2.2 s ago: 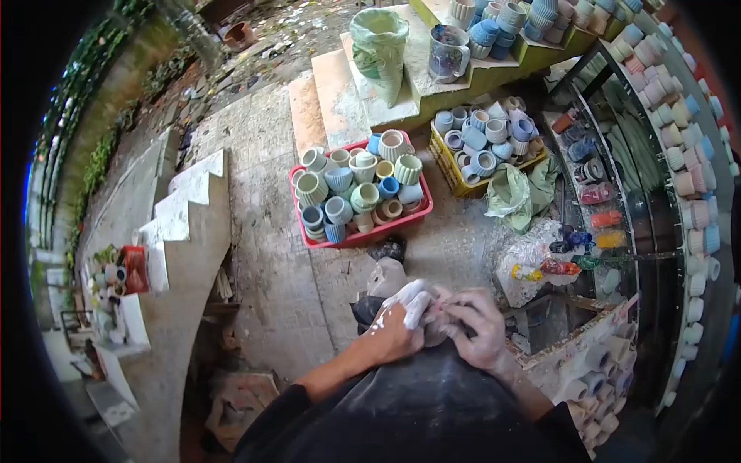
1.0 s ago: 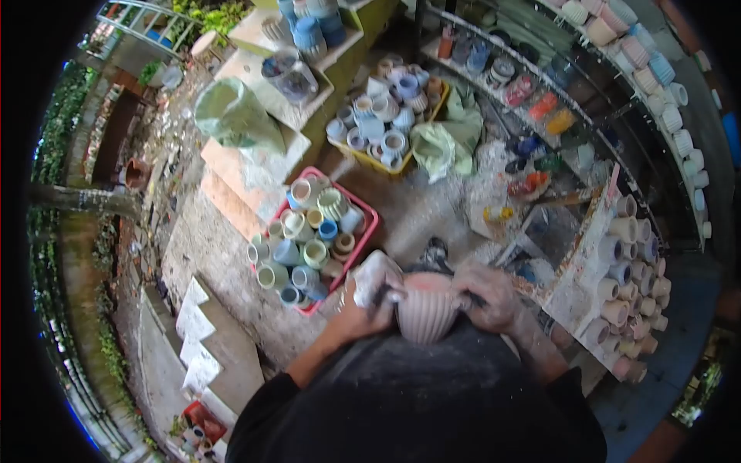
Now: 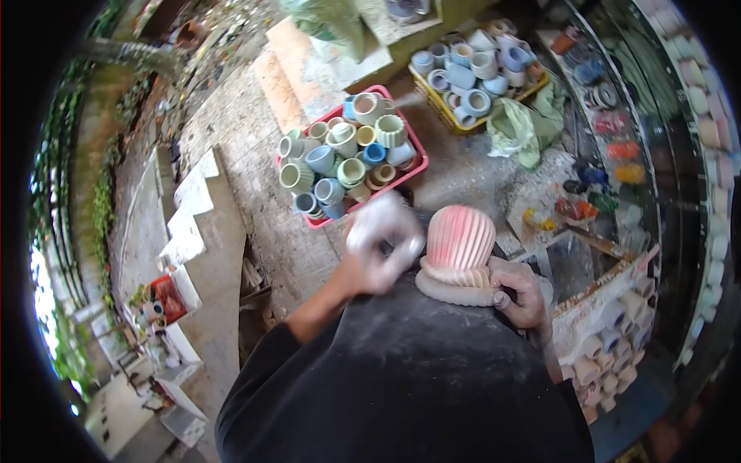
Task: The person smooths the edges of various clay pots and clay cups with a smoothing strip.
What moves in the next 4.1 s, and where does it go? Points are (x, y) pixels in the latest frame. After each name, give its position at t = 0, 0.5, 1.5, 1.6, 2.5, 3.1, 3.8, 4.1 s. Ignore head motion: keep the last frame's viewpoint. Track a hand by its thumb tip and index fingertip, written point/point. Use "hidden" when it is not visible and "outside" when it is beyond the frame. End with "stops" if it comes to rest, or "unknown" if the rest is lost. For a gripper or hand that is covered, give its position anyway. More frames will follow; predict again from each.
small pink ribbed pot: (461, 237) (341, 197) (302, 202) (234, 194) (323, 161) (359, 139) (364, 134) (370, 135)
small ribbed silicone mold: (456, 286) (398, 229) (391, 260) (425, 272) (350, 206) (481, 282) (461, 336) hidden
left hand: (419, 245)/(418, 231) (380, 179)/(428, 183) (347, 227)/(345, 181) (318, 232)/(306, 176) (347, 156)/(365, 162) (361, 146)/(363, 153) (363, 141)/(359, 148) (431, 193)/(436, 194)
right hand: (487, 300)/(496, 291) (403, 226)/(437, 228) (367, 253)/(381, 242) (417, 267)/(420, 255) (362, 208)/(356, 190) (462, 288)/(476, 284) (442, 338)/(451, 339) (430, 294)/(448, 285)

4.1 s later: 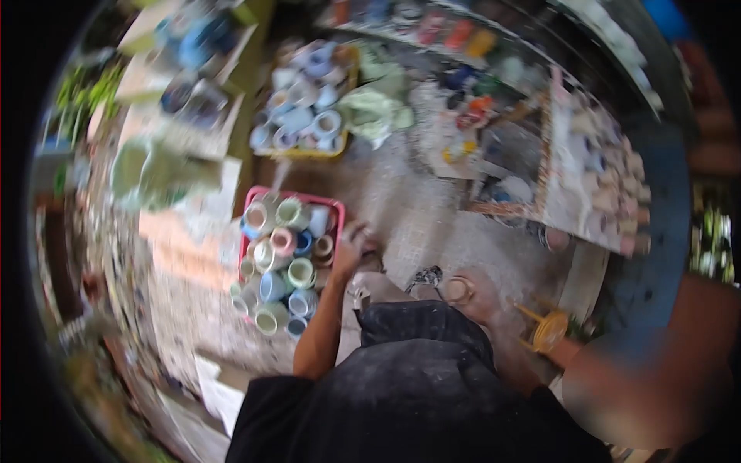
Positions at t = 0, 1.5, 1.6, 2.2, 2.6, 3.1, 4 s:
small ribbed silicone mold: hidden (600, 302) (602, 294) (621, 261) (627, 241) (621, 237) (620, 237)
left hand: (367, 231)/(371, 227) (613, 310)/(610, 296) (614, 300)/(612, 285) (624, 263)/(620, 250) (636, 238)/(631, 233) (618, 259)/(613, 257) (608, 283)/(603, 280)
right hand: (448, 298)/(453, 278) (605, 302)/(612, 304) (611, 298)/(617, 297) (632, 271)/(642, 255) (630, 247)/(638, 234) (626, 244)/(630, 226) (624, 221)/(628, 196)

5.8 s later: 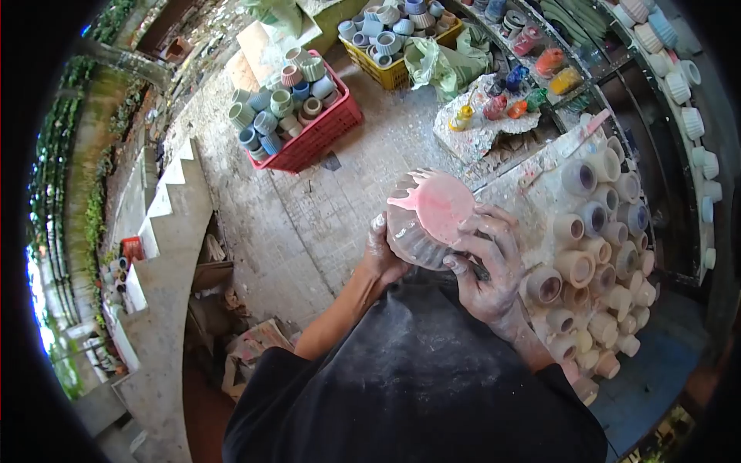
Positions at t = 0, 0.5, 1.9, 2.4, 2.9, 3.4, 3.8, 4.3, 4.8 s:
large pink faceted pot: (440, 206) (457, 73) (405, 4) outside (430, 44) (435, 38) (428, 44) (436, 3) (430, 34)
large faceted silicone mold: (421, 230) (435, 103) (387, 29) (414, 25) (405, 77) (407, 71) (403, 78) (402, 40) (399, 73)
left hand: (374, 216)/(420, 199) (401, 75)/(430, 87) (367, 4)/(403, 25) outside (415, 45)/(425, 32) (419, 38)/(415, 32) (402, 37)/(399, 35) outside (406, 16)/(398, 29)
right hand: (449, 254)/(459, 245) (477, 85)/(483, 79) outside (440, 8)/outside (430, 52)/(441, 45) (417, 53)/(439, 44) (434, 63)/(449, 74) (436, 11)/(461, 25) (444, 36)/(459, 61)

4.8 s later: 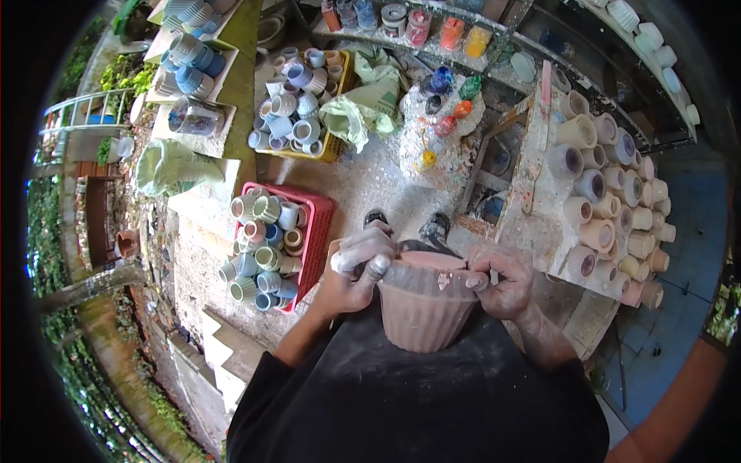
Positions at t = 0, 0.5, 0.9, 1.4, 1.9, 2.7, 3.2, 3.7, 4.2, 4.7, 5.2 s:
large pink faceted pot: (431, 262) (413, 268) (436, 267) (447, 270) (387, 251) (288, 251) (241, 276) (255, 447) (328, 410) (261, 399) (190, 361)
large faceted silicone mold: (426, 306) (420, 315) (433, 315) (443, 322) (422, 292) (296, 262) (366, 265) (457, 305) (414, 399) (329, 397) (238, 373)
left hand: (392, 256)/(387, 260) (366, 298)/(363, 306) (384, 310)/(378, 309) (393, 324)/(383, 326) (365, 220)/(438, 207) (313, 231)/(325, 214) (289, 291)/(261, 237) (342, 408)/(289, 371) (332, 368)/(346, 335) (276, 358)/(286, 341) (219, 324)/(223, 317)
right hand: (461, 285)/(475, 274) (470, 324)/(483, 307) (481, 328)/(493, 310) (487, 327)/(495, 319) (448, 282)/(465, 279) (301, 286)/(278, 238) (345, 264)/(349, 250) (486, 332)/(459, 305) (408, 392)/(392, 387) (326, 384)/(313, 382) (234, 362)/(227, 357)

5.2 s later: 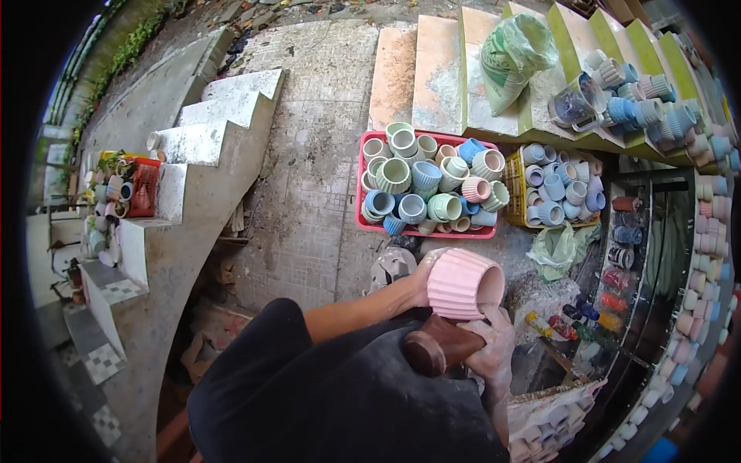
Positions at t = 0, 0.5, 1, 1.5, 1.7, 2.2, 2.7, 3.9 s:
large pink faceted pot: (465, 285) (468, 243) (436, 200) (432, 174) (445, 181) (453, 182) stops
large faceted silicone mold: (442, 346) (442, 289) (466, 285) (475, 364) (451, 370) (445, 374) (449, 373) (438, 420)
left hand: (451, 246)/(469, 258) (466, 219)/(463, 227) (427, 194)/(426, 184) (424, 172)/(419, 166) (439, 176)/(431, 169) (446, 177)/(441, 168) (457, 176)/(440, 171) (459, 415)/(461, 411)
right hand: (460, 336)/(462, 323) (466, 284)/(461, 269) (478, 294)/(481, 281) (462, 368)/(467, 370) (437, 377)/(442, 380) (430, 381)/(434, 385) (434, 381)/(437, 384) (454, 437)/(462, 425)

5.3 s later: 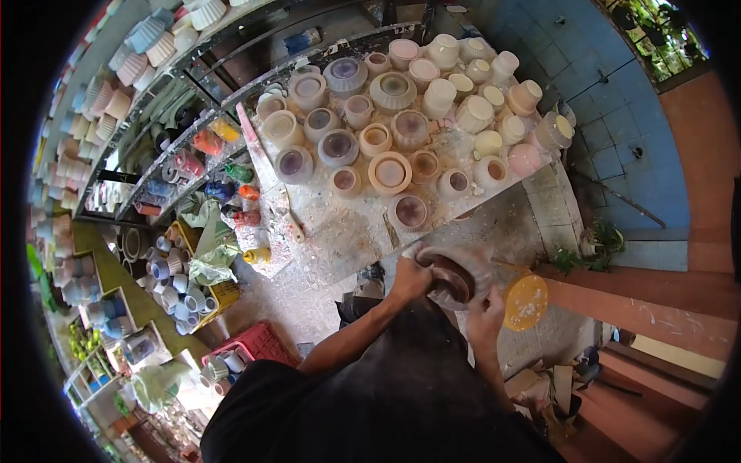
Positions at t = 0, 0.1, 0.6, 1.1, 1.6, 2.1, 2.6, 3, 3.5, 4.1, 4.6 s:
large faceted silicone mold: (454, 274) (448, 264) (469, 183) (476, 158) (454, 135) (460, 142) (455, 138) stops
cream cylindrical mold with cup inside: (439, 97) (439, 97) (439, 97) (439, 97) (439, 97) (439, 97) (439, 97) (437, 97) (478, 97) (525, 221) (489, 323)
left hand: (439, 265)/(433, 254) (435, 253)/(424, 237) (456, 199)/(441, 177) (469, 149)/(443, 148) (460, 142)/(435, 139) (458, 150)/(437, 140) (455, 144)/(435, 138) (441, 194)/(432, 194) (487, 145)/(460, 125) (503, 214)/(492, 197) (438, 331)/(445, 320)
right hand: (467, 292)/(474, 280) (460, 290)/(471, 268) (487, 188)/(488, 148) (489, 136)/(483, 129) (471, 126)/(470, 116) (479, 135)/(477, 127) (476, 126)/(474, 114) (435, 105)/(432, 74) (492, 103)/(464, 62) (526, 189)/(508, 179) (472, 297)/(477, 293)

